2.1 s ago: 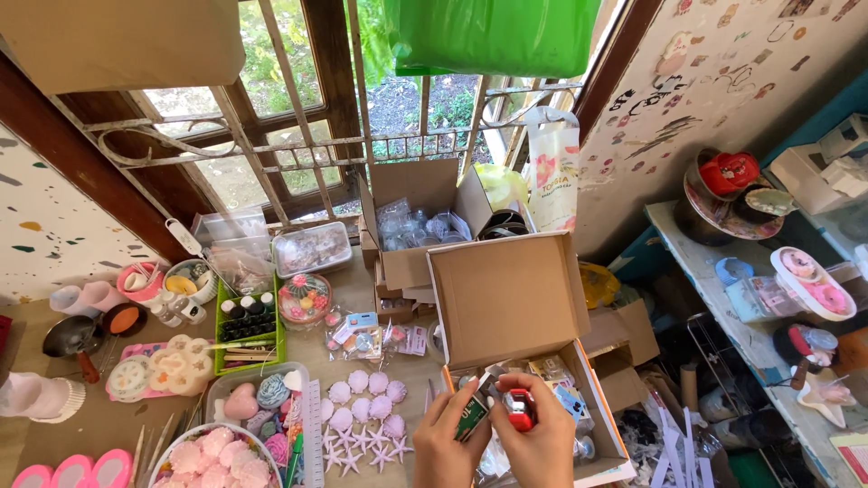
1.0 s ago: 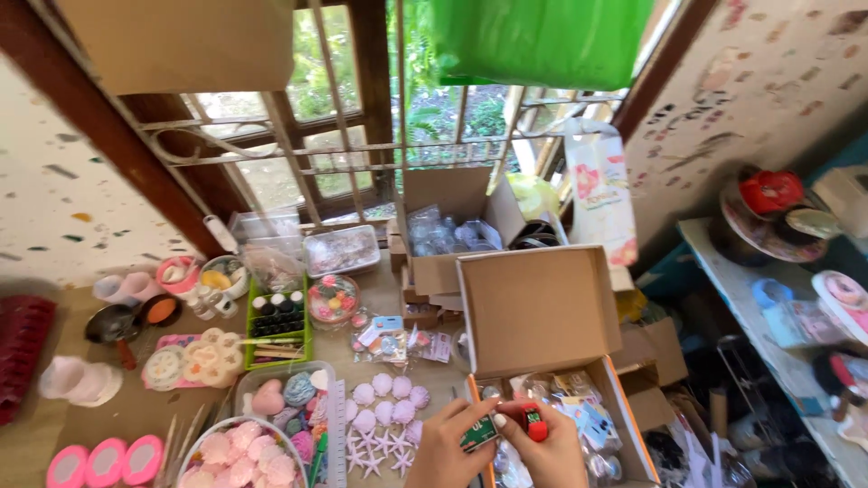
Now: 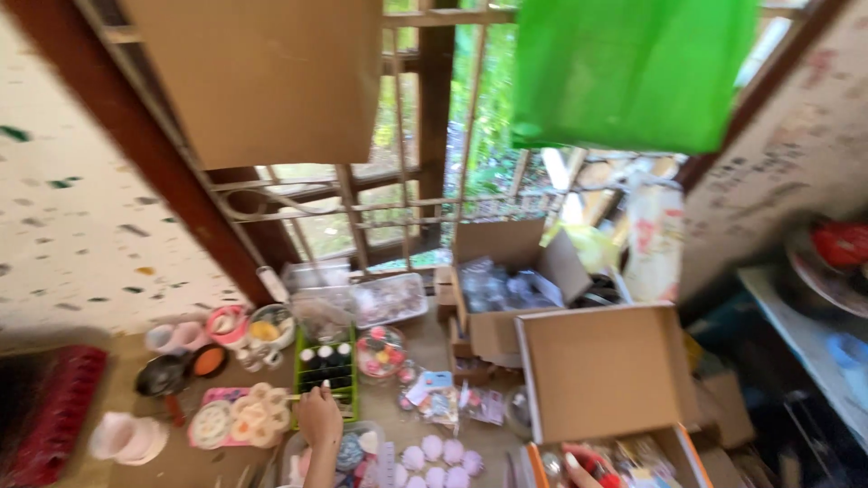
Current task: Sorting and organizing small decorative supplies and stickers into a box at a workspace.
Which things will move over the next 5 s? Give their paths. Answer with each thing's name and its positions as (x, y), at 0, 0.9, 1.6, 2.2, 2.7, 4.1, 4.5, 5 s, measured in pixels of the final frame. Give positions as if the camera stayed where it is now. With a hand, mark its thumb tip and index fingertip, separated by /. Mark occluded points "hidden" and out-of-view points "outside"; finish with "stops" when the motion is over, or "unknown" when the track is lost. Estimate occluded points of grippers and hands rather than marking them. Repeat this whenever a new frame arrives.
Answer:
small red stapler: (580, 470) outside outside outside (597, 477) outside outside outside
green staple box: (369, 403) (344, 417) stops
left hand: (334, 388)/(325, 397) outside outside (642, 481)/(664, 464) (577, 457)/(596, 448) outside/(663, 487) outside outside
right hand: (572, 461)/(567, 448) outside outside outside outside outside outside outside

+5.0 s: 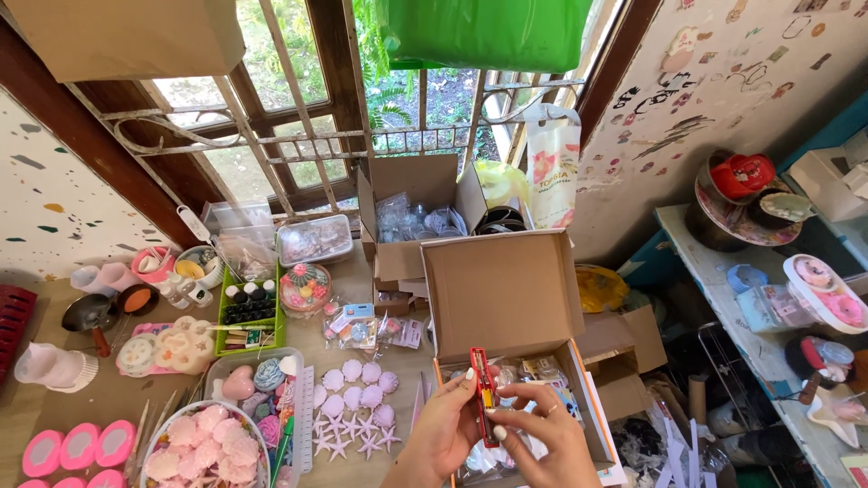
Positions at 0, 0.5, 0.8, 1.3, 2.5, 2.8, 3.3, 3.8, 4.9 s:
small red stapler: (484, 396) (501, 401) (531, 408) (565, 433) (592, 451) (556, 414) (567, 405) (582, 392) (522, 397)
clear bag with blue ornament: hidden hidden hidden (509, 387) (509, 387) (509, 384) (517, 365) (531, 353) (477, 351)
blue header card: hidden hidden hidden (535, 406) (535, 406) (536, 403) (549, 384) (565, 372) (511, 373)
left hand: (468, 375)/(490, 372) (480, 385)/(496, 382) (526, 423)/(525, 392) (536, 435)/(531, 395) (493, 406)/(488, 397) (497, 400)/(488, 399) (498, 380)/(502, 376) (505, 368)/(512, 357) (486, 388)/(484, 390)
right hand: (500, 432)/(495, 414) (537, 422)/(531, 405) (557, 417)/(535, 406) (544, 438)/(561, 409) (582, 438)/(580, 442) (541, 406)/(548, 411) (546, 398)/(545, 401) (557, 381)/(556, 384) (515, 401)/(512, 374)

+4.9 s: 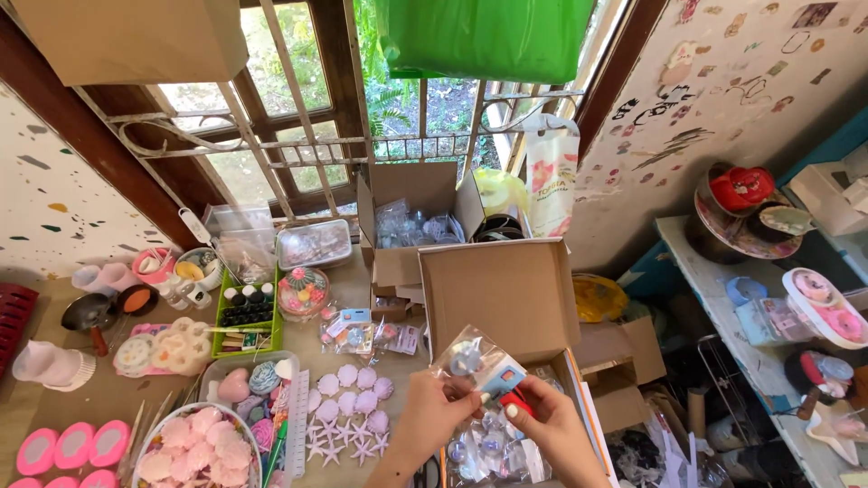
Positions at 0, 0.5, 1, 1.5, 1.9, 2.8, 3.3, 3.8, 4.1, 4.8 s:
small red stapler: (515, 404) (513, 407) (502, 407) (540, 452) (544, 475) (552, 428) (557, 419) (562, 441) (566, 458) (564, 426)
clear bag with blue ornament: (467, 357) (479, 364) (473, 367) (346, 352) (346, 325) (358, 321) stops
blue header card: (500, 380) (510, 389) (501, 390) (370, 356) (365, 326) (380, 322) stops
blue header card: hidden hidden hidden (558, 419) (558, 419) (556, 412) (568, 410) (517, 411) (507, 402) (516, 392)
left hand: (479, 394)/(477, 396) (487, 404)/(486, 406) (477, 410)/(482, 384) (375, 373)/(371, 369) (366, 347)/(364, 345) (353, 412)/(355, 405) (490, 410)/(496, 410) (488, 383)/(505, 404) (497, 399)/(497, 394) (508, 417)/(496, 363)
right hand: (508, 408)/(506, 381) (504, 409)/(499, 394) (499, 412)/(496, 402) (537, 439)/(528, 441) (541, 457)/(542, 450) (552, 429)/(552, 422) (560, 413)/(564, 415) (535, 437)/(533, 428) (538, 438)/(531, 418) (524, 424)/(534, 380)

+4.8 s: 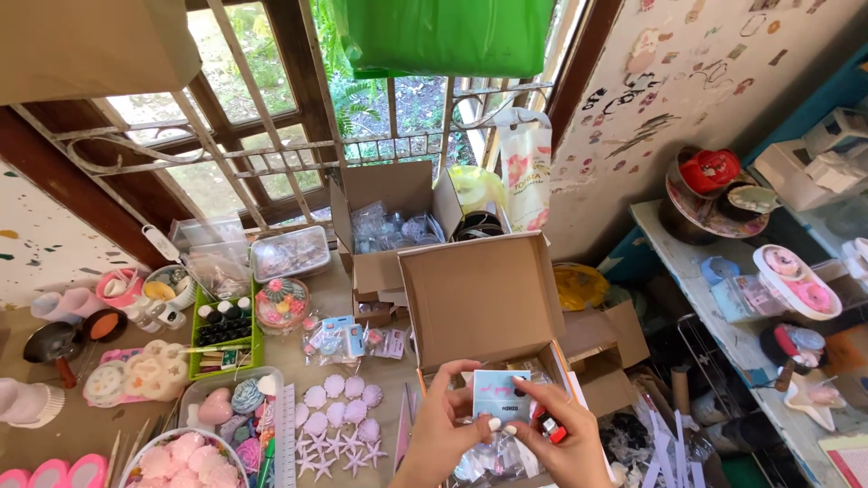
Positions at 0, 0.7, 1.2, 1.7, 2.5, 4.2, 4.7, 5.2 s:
small red stapler: (549, 427) (549, 434) (557, 435) (558, 440) (562, 444) (600, 429) (599, 456) (598, 479)
blue header card: (500, 396) (496, 423) (495, 416) (493, 421) (499, 426) (562, 407) (559, 430) (556, 451)
clear bag with round blue ornament: (443, 387) (443, 387) (443, 387) (443, 387) (443, 387) hidden (442, 387) (492, 398)
left hand: (493, 423)/(478, 369) (485, 426)/(483, 395) (481, 411)/(478, 393) (479, 410)/(482, 406) (485, 415)/(491, 416) (460, 363)/(465, 366) (439, 373)/(450, 368) (478, 404)/(479, 395)
right hand: (510, 428)/(518, 383) (511, 437)/(515, 408) (512, 429)/(514, 407) (512, 435)/(518, 420) (515, 436)/(522, 436) (570, 415)/(571, 416) unknown

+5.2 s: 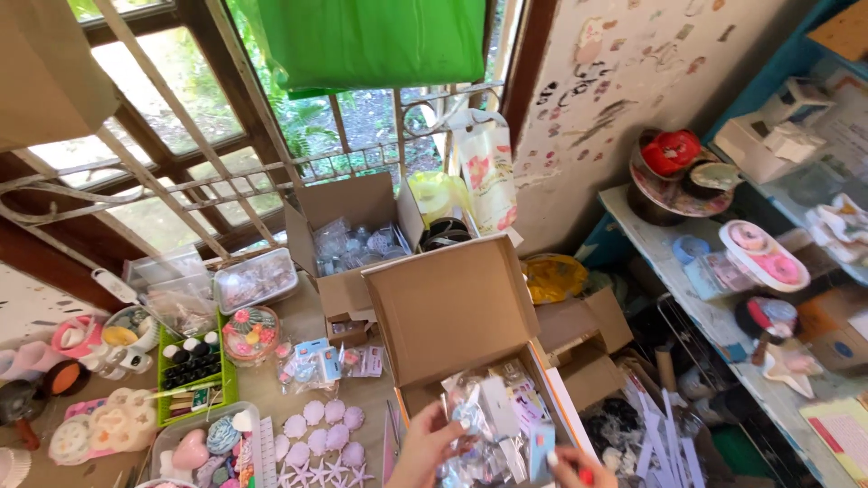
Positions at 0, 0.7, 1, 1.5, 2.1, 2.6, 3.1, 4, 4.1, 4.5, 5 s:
small red stapler: (583, 474) (553, 421) (551, 420) (540, 428) (514, 433) (500, 430) (485, 433) (510, 448) (521, 454) (547, 430) (547, 441)
blue header card: (541, 450) (500, 415) (497, 416) (489, 417) (457, 423) (471, 431) (465, 439) (342, 378) (344, 365) (364, 353) (364, 353)
clear bag with round blue ornament: (468, 409) (454, 418) (452, 421) (446, 403) (417, 406) (431, 418) (430, 431) (316, 374) (320, 362) (340, 350) (340, 350)
left hand: (455, 418)/(455, 408) (453, 431)/(446, 413) (451, 432)/(445, 413) (481, 442)/(462, 384) (451, 424)/(444, 381) (461, 437)/(457, 406) (461, 444)/(457, 408) (352, 386)/(350, 384) (350, 373)/(346, 368) (341, 409)/(332, 403) (312, 449)/(306, 437)
right hand: (555, 454)/(555, 447) (517, 412)/(515, 405) (515, 410)/(512, 406) (509, 407)/(510, 401) (506, 436)/(499, 394) (495, 434)/(482, 411) (485, 436)/(472, 417) (506, 445)/(502, 434) (521, 446)/(514, 434) (538, 433)/(541, 422) (528, 414)/(535, 409)

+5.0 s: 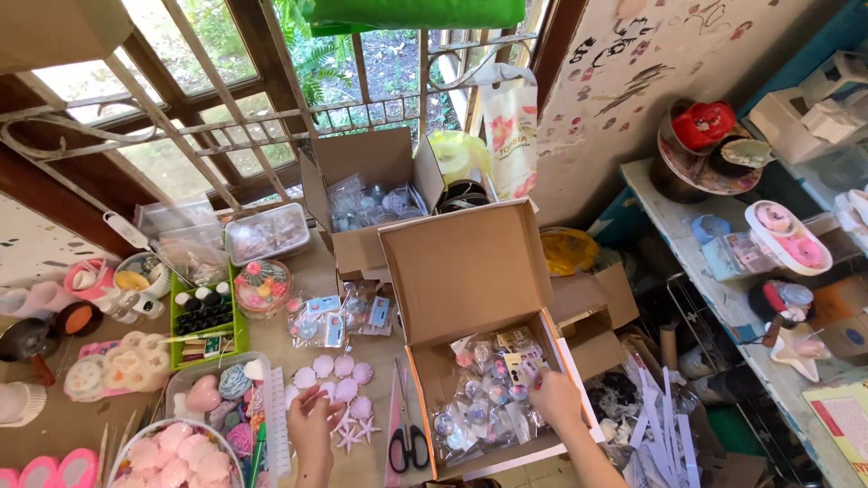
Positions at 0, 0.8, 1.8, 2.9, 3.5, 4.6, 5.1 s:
small red stapler: (552, 411) (557, 440) (537, 435) (545, 435) (546, 434) (547, 398) hidden
pink header card: (533, 371) (478, 375) (481, 387) (488, 411) (490, 412) (509, 381) hidden
left hand: (323, 400)/(317, 389) (468, 379)/(468, 378) (471, 417)/(449, 348) (476, 418)/(474, 403) (470, 408)/(473, 403) (501, 367)/(503, 367) (457, 361)/(451, 362)
right hand: (534, 385)/(541, 381) (535, 419)/(542, 401) (492, 428)/(503, 377) (499, 432)/(505, 418) (500, 426)/(506, 421) (522, 386)/(524, 374) unknown

